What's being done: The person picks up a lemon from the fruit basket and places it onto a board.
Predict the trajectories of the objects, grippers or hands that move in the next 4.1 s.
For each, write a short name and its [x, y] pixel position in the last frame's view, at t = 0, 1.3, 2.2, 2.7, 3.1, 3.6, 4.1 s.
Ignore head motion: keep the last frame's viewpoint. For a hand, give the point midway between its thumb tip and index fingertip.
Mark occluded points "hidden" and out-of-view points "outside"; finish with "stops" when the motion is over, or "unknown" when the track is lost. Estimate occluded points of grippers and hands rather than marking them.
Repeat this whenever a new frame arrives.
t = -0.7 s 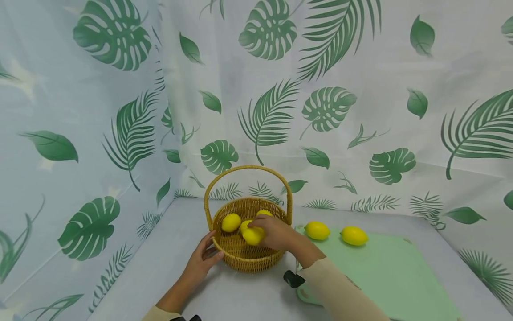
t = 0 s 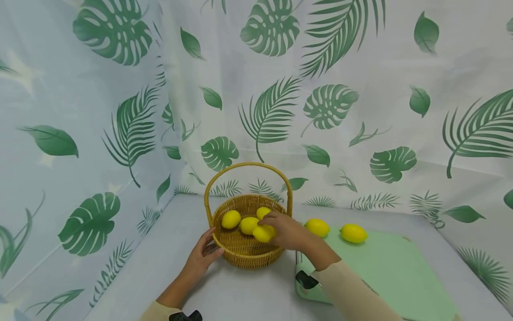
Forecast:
yellow lemon: [265, 233] [267, 232] [265, 231] [267, 231] [270, 231] [279, 229] [299, 226]
right hand: [272, 233] [273, 231] [273, 232] [277, 231] [280, 232] [288, 230] [306, 227]

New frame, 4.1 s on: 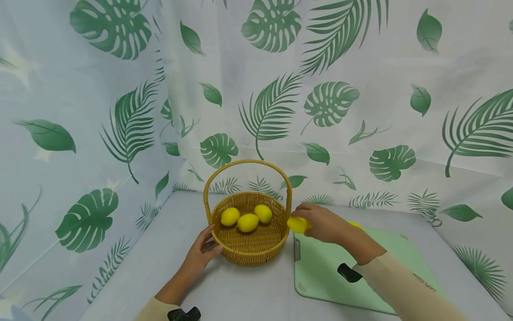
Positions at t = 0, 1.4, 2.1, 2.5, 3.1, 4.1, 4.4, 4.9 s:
yellow lemon: [298, 224] [348, 221] [368, 222] [377, 225] [384, 235] [393, 237] stops
right hand: [305, 225] [354, 222] [374, 224] [382, 228] [391, 237] [400, 239] stops

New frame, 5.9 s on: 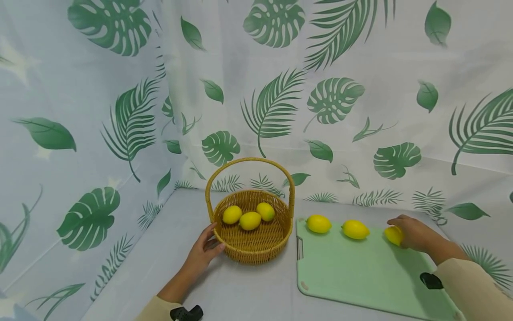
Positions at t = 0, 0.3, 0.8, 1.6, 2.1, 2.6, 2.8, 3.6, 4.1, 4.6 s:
right hand: [401, 236] [399, 233] [384, 227] [355, 221] [337, 221] [314, 220] [305, 219] [286, 224] [275, 225] [267, 219]

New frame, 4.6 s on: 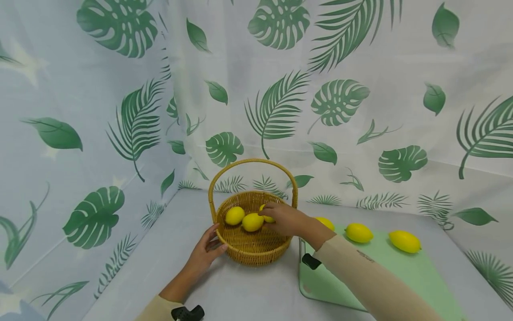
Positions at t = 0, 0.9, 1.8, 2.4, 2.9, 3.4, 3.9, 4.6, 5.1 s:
yellow lemon: [252, 222] [252, 222] [252, 222] [251, 224] [251, 225] [252, 230] [254, 233] [258, 237] [259, 237]
right hand: [270, 221] [267, 221] [260, 224] [256, 226] [256, 225] [258, 229] [259, 231] [264, 234] [266, 235]

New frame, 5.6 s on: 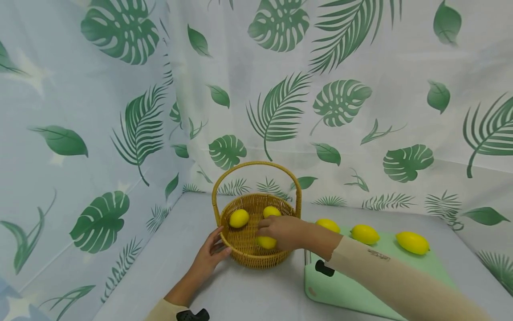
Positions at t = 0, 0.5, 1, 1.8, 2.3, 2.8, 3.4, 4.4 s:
yellow lemon: [267, 240] [279, 236] [287, 235] [303, 244] [312, 253] [318, 261] [327, 264] [334, 272]
right hand: [275, 239] [286, 239] [293, 238] [308, 246] [317, 256] [321, 264] [331, 265] [338, 274]

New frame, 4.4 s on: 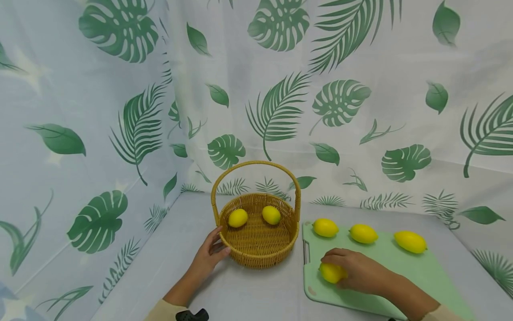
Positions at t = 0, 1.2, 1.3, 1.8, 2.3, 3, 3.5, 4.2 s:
right hand: [337, 273] [337, 274] [336, 274] [333, 267] [322, 255] [296, 237] [283, 230] [274, 228]

